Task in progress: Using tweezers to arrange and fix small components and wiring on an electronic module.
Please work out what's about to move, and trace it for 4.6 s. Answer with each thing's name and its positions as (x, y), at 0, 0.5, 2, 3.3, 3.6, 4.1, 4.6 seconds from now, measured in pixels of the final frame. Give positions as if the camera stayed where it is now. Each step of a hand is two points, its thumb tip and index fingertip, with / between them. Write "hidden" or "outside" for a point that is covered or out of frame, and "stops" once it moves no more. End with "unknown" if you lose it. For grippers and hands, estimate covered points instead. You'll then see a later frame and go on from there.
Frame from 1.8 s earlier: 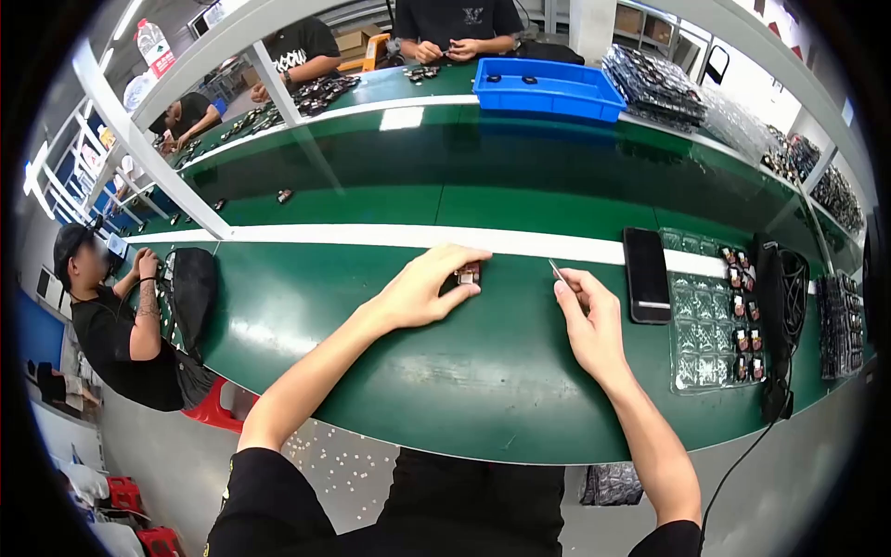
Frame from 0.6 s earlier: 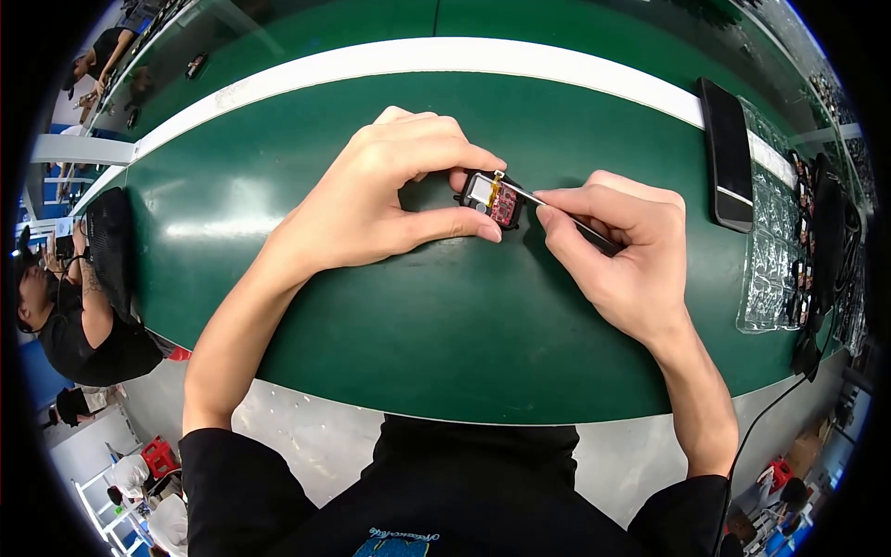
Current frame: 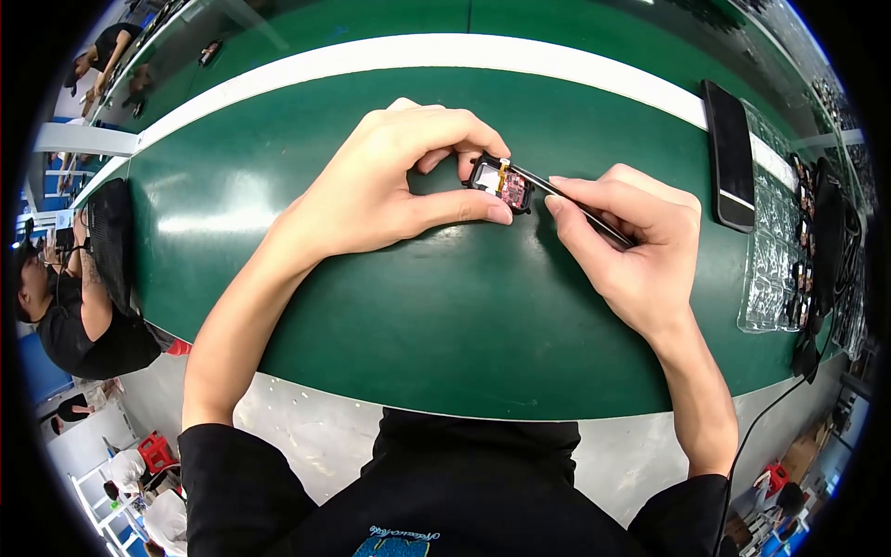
metal tweezers: (568, 203) (564, 201) (562, 216) (562, 193) (561, 204) (577, 181) (546, 192)
black module with red circuit board: (500, 184) (496, 186) (493, 202) (497, 196) (498, 199) (493, 194) (506, 216)
left hand: (486, 221)/(505, 157) (491, 227)/(503, 166) (481, 236)/(499, 188) (503, 229)/(511, 170) (501, 232)/(510, 173) (497, 226)/(506, 167) (485, 238)/(524, 149)
right hand: (560, 207)/(557, 188) (556, 204)/(555, 183) (554, 218)/(546, 201) (557, 203)/(552, 181) (553, 208)/(542, 184) (560, 190)/(562, 169) (516, 238)/(531, 181)

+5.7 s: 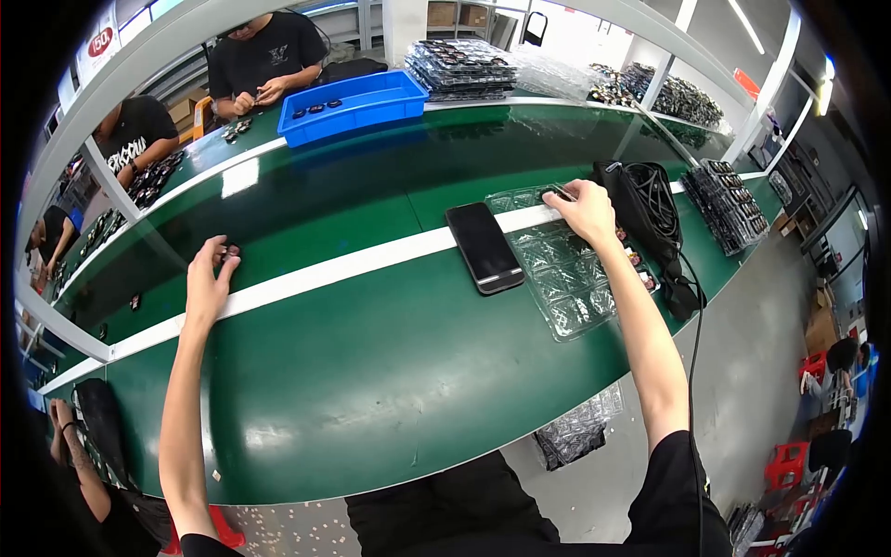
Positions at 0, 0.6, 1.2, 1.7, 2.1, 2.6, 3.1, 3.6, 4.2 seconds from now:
metal tweezers: (564, 194) (370, 306) (385, 345) (388, 344) (384, 346) (381, 345) (381, 346) (383, 347) (389, 346)
black module with red circuit board: (555, 195) (508, 206) hidden hidden hidden hidden hidden hidden hidden
black module with red circuit board: (227, 252) (323, 348) (319, 343) (318, 342) (319, 342) (317, 348) stops
left hand: (233, 259)/(226, 236) (353, 374)/(348, 331) (352, 380)/(351, 338) (351, 377)/(345, 340) (349, 376)/(345, 341) (339, 383)/(343, 344) (339, 383)/(342, 346) (341, 381)/(341, 345) (347, 380)/(345, 342)
right hand: (549, 196)/(566, 192) (378, 317)/(371, 309) (385, 348)/(379, 341) (386, 349)/(379, 337) (382, 348)/(373, 338) (381, 350)/(374, 342) (379, 350)/(374, 343) (381, 350)/(373, 342) (389, 349)/(377, 338)

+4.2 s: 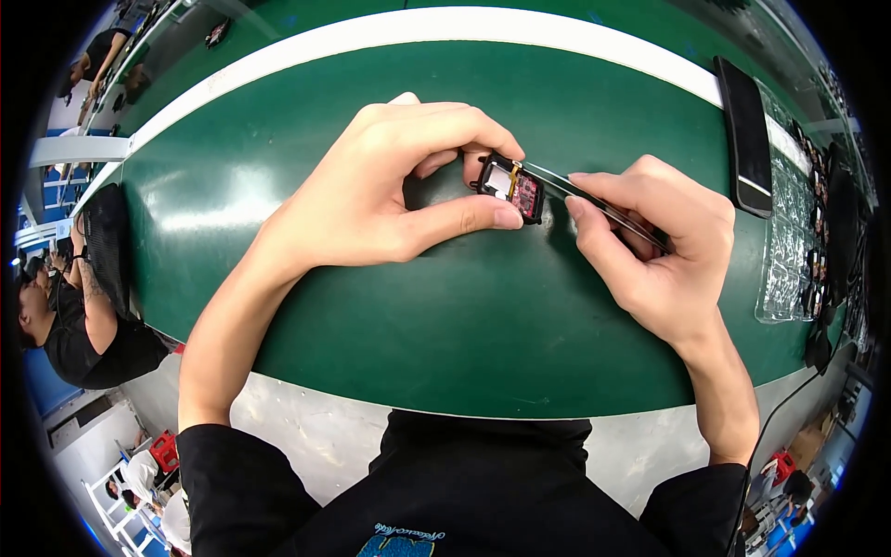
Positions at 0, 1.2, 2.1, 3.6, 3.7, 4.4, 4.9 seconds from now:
metal tweezers: (592, 203) (576, 208) (574, 208) (585, 161) (579, 176) (726, 179) (802, 173)
black module with red circuit board: (510, 188) (503, 199) (507, 207) (513, 199) (513, 201) (772, 198) (805, 177)
black module with red circuit board: (217, 32) (217, 32) (217, 32) (217, 32) (217, 32) (217, 32) outside
left hand: (487, 225)/(512, 159) (472, 240)/(508, 171) (482, 232)/(509, 181) (486, 237)/(517, 164) (484, 244)/(526, 156) (430, 110)/(432, 74) outside
right hand: (586, 205)/(581, 180) (572, 213)/(564, 195) (575, 214)/(567, 203) (578, 177)/(574, 154) (556, 209)/(560, 165) (693, 188)/(724, 156) (789, 165)/(802, 174)

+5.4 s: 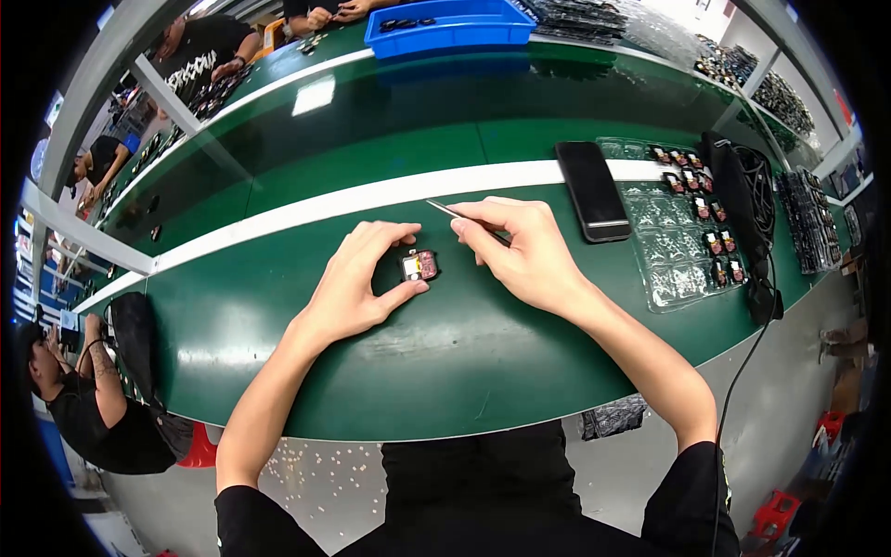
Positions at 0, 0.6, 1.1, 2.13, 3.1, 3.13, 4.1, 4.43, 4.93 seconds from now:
metal tweezers: (459, 217) (472, 272) (467, 274) (472, 277) (468, 281) (469, 281) (468, 287) (467, 290) (446, 281)
black module with red circuit board: (419, 266) (401, 270) (402, 274) (403, 272) (401, 283) (401, 284) (409, 286) (411, 286) (419, 288)
left hand: (420, 286)/(422, 234) (420, 304)/(428, 258) (419, 308)/(432, 263) (422, 301)/(427, 262) (407, 303)/(425, 271) (407, 303)/(425, 272) (414, 307)/(424, 279) (412, 308)/(424, 280) (417, 323)/(422, 283)
right hand: (464, 226)/(454, 212) (469, 276)/(462, 269) (463, 279)/(457, 271) (465, 280)/(459, 266) (463, 285)/(456, 275) (463, 286)/(456, 276) (463, 289)/(456, 282) (462, 292)/(455, 284) (442, 295)/(437, 273)

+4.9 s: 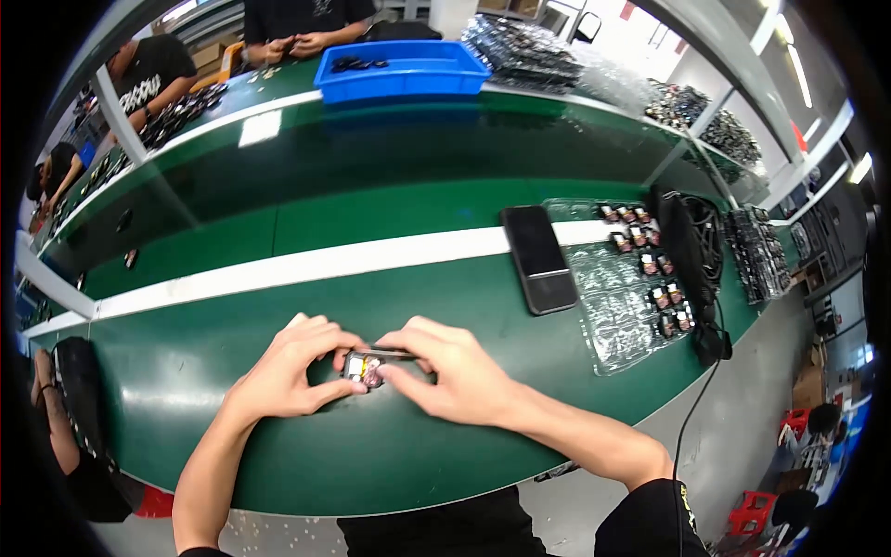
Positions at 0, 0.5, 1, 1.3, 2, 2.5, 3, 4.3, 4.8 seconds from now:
metal tweezers: (390, 354) (370, 354) (503, 264) (625, 231) (621, 237) (448, 296) (403, 320) (394, 350) (397, 349)
black module with red circuit board: (365, 369) (370, 368) (505, 270) (620, 231) (619, 245) (634, 274) (634, 274) hidden hidden
black module with red circuit board: (131, 258) (131, 258) (131, 258) (131, 258) (131, 258) (131, 258) (161, 244) (332, 361) (329, 359)
left hand: (363, 394)/(365, 354) (352, 392)/(350, 333) (354, 383)/(355, 339) (354, 379)/(357, 346) (358, 377)/(357, 351) (327, 308)/(319, 294) (179, 237)/(161, 238) (354, 383)/(353, 337) (351, 375)/(348, 331)
right hand: (387, 369)/(381, 346) (365, 385)/(372, 348) (476, 283)/(498, 247) (610, 239)/(620, 231) (611, 239)/(623, 239) (435, 305)/(445, 294) (399, 329)/(398, 310) (389, 352)/(382, 345) (391, 350)/(387, 342)

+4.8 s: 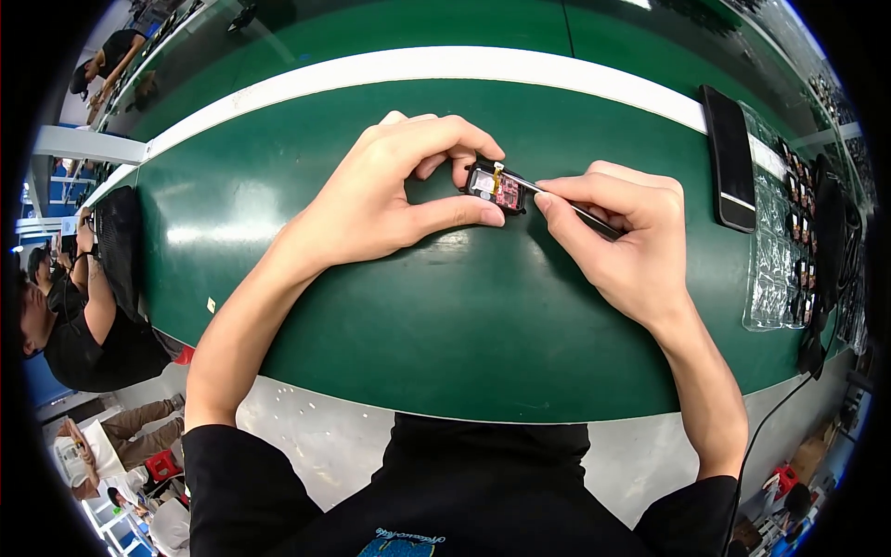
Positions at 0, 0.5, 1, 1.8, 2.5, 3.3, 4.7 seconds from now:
metal tweezers: (560, 203) (561, 202) (561, 207) (564, 204) (549, 214) (561, 209) (648, 196)
black module with red circuit board: (496, 188) (496, 187) (489, 203) (416, 218) (457, 209) (497, 199) (758, 268)
left hand: (483, 224)/(496, 162) (480, 221)/(495, 165) (465, 234)/(498, 176) (513, 244)/(499, 209) (485, 233)/(492, 195) (480, 240)/(501, 183) (401, 86)/(406, 63)
right hand: (550, 203)/(547, 191) (547, 199)/(544, 182) (550, 209)/(543, 196) (572, 212)/(571, 201) (539, 214)/(537, 202) (553, 210)/(548, 199) (628, 223)/(656, 178)

